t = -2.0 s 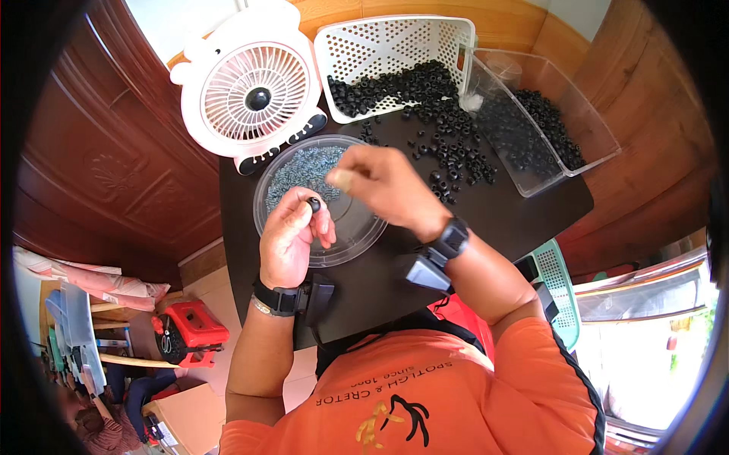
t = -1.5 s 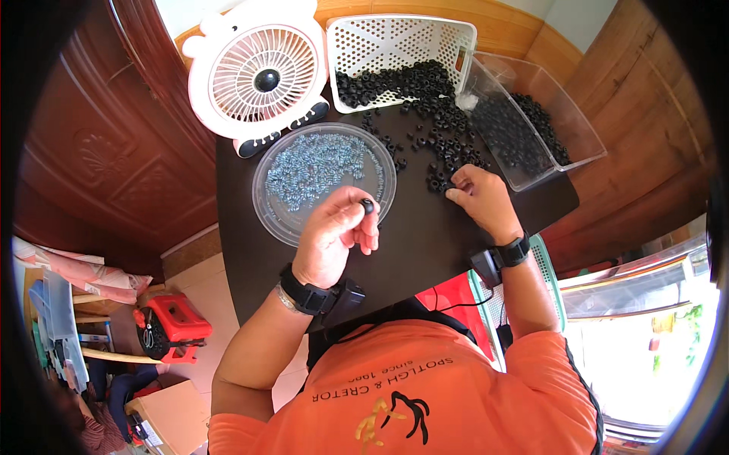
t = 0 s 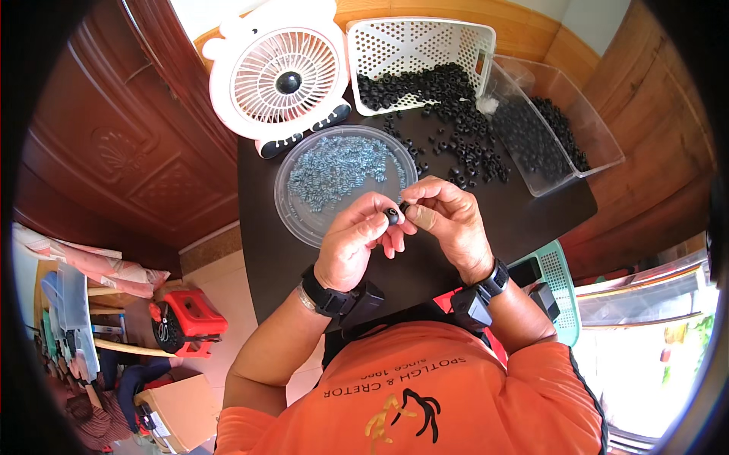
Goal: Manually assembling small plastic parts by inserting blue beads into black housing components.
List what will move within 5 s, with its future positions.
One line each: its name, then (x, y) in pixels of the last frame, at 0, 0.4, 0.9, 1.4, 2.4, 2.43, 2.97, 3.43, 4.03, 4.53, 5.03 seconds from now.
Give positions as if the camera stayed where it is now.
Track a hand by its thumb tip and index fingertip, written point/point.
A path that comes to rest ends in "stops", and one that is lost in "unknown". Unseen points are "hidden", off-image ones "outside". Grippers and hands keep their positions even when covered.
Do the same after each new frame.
black plastic housing: (391, 215) (393, 219) (393, 216) (394, 214) (392, 213) (392, 213) (391, 222) (392, 224) (404, 224) (401, 225) (396, 224)
small black plastic cap: (404, 207) (407, 211) (409, 199) (399, 208) (394, 207) (394, 207) (394, 219) (394, 220) (406, 219) (404, 220) (398, 219)
left hand: (379, 212)/(396, 219) (383, 217)/(400, 221) (384, 215)/(399, 217) (387, 214)/(399, 214) (384, 209)/(395, 216) (385, 209)/(396, 216) (382, 214)/(399, 221) (382, 213)/(396, 221) (389, 218)/(411, 228) (387, 219)/(411, 225) (382, 211)/(405, 226)
right hand: (416, 208)/(412, 195) (416, 212)/(405, 202) (415, 195)/(409, 191) (407, 201)/(404, 199) (392, 222)/(397, 199) (393, 222)/(399, 198) (391, 229)/(396, 213) (391, 236)/(398, 214) (402, 234)/(407, 207) (399, 234)/(405, 208) (393, 234)/(401, 208)

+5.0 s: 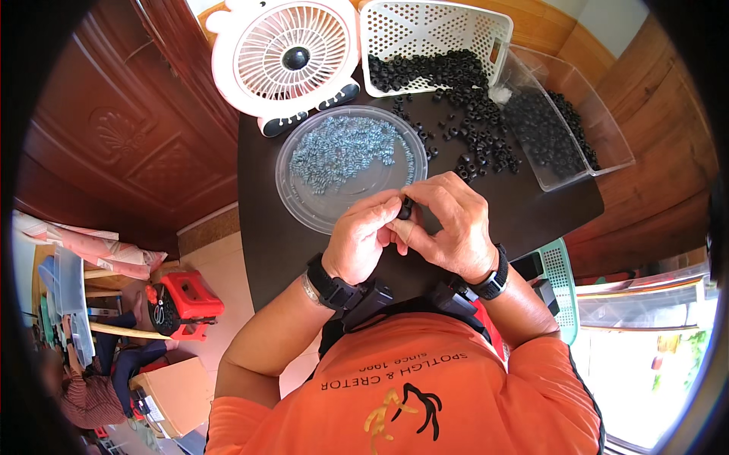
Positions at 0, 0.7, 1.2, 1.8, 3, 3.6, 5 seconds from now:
left hand: (391, 196)/(414, 212) (388, 197)/(415, 213) (395, 202)/(417, 208) (393, 197)/(409, 209) (396, 203)/(411, 212) (396, 203)/(411, 222) (378, 186)/(399, 199)
right hand: (401, 221)/(411, 193) (401, 217)/(409, 190) (409, 225)/(412, 194) (401, 224)/(409, 191) (400, 222)/(405, 196) (409, 216)/(412, 192) (468, 155)/(471, 150)

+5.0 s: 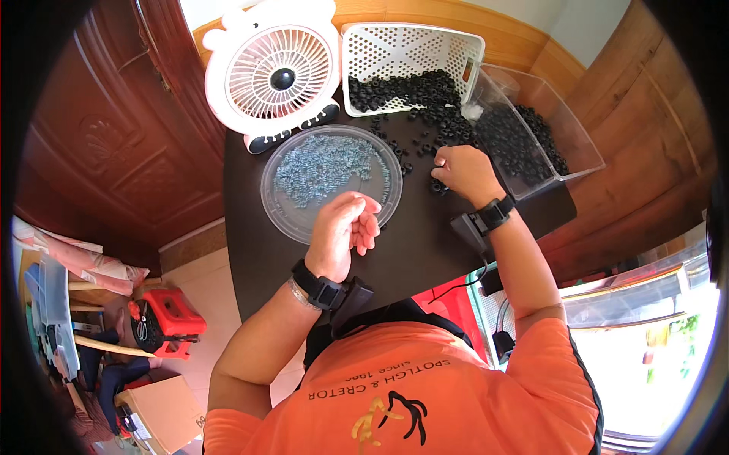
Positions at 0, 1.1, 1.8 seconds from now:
black plastic housing: (436, 173) (379, 207) (308, 169)
left hand: (356, 198)/(375, 210) (371, 204)/(381, 201) (296, 170)/(310, 172)
right hand: (440, 169)/(443, 164) (382, 218)/(381, 195) (363, 195)/(360, 187)

